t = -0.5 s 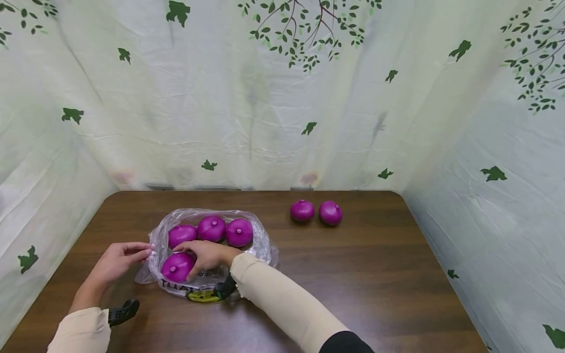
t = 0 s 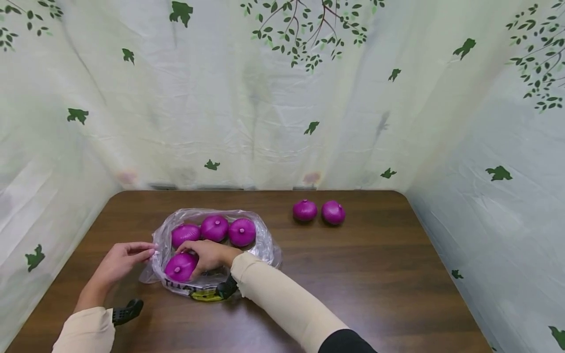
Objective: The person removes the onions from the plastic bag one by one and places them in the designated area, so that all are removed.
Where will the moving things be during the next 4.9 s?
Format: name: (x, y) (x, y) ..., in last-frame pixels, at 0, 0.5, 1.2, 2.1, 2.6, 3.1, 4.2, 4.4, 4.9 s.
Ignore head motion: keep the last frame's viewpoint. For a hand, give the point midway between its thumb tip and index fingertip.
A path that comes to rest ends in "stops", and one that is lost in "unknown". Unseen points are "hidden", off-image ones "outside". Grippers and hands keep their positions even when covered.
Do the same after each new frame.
purple onion: (181, 268) (185, 267) (196, 265) (209, 257) (216, 255) (228, 250) (256, 240) (262, 238) (275, 233)
right hand: (176, 267) (180, 268) (189, 266) (202, 256) (209, 254) (219, 249) (247, 239) (253, 236) (266, 230)

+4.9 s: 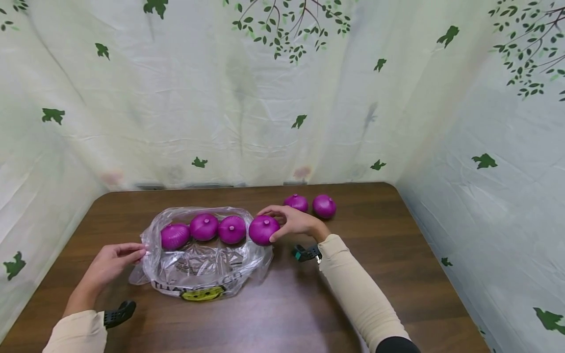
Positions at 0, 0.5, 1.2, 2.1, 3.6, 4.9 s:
purple onion: (264, 229) (279, 224) (300, 219) (327, 206) (351, 202) (349, 208)
right hand: (255, 228) (270, 223) (290, 218) (319, 204) (345, 201) (343, 207)

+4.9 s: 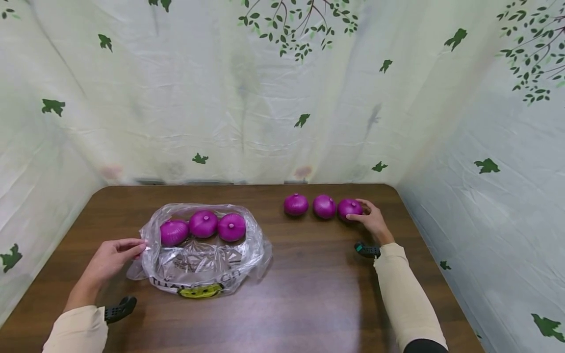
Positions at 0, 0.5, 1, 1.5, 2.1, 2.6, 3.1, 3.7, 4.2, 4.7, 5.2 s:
right hand: (344, 207) (343, 205) (344, 206) (343, 205) (342, 197) (325, 198) (308, 201) (287, 203) (267, 209) (250, 216) (234, 220)

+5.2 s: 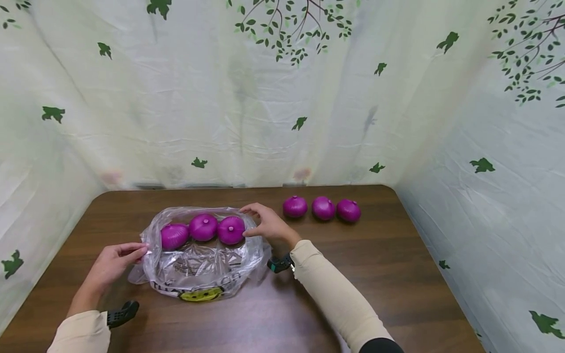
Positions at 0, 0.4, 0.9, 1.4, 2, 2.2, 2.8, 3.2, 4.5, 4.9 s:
purple onion: (231, 230) (231, 230) (229, 230) (229, 231) (228, 232) (227, 233) (228, 228) (230, 228) (253, 224) (260, 227)
right hand: (234, 223) (225, 225) (221, 227) (221, 230) (220, 232) (220, 233) (219, 228) (221, 228) (246, 225) (253, 227)

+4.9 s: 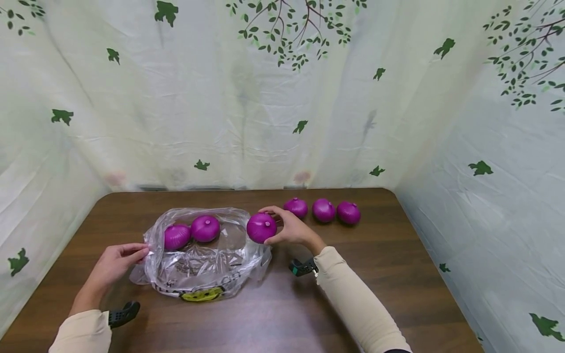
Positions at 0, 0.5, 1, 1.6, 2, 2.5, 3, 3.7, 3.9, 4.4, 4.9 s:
purple onion: (261, 227) (272, 230) (281, 229) (288, 229) stops
right hand: (254, 228) (264, 229) (273, 228) (283, 229) (285, 229) (289, 230) (289, 230) (290, 229) (290, 229) (294, 226) (294, 218)

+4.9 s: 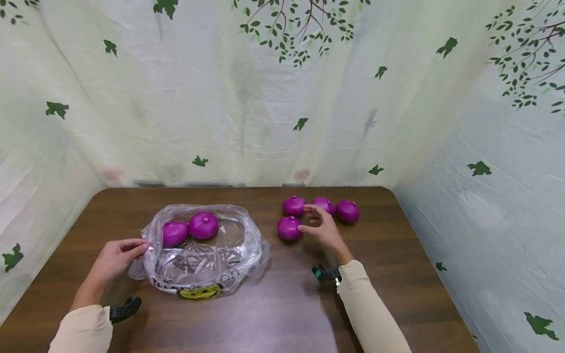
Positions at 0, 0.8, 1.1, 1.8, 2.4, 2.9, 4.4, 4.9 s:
right hand: (293, 216) (263, 220) (250, 217) (229, 216) (212, 223) (201, 225) (190, 230) (190, 231)

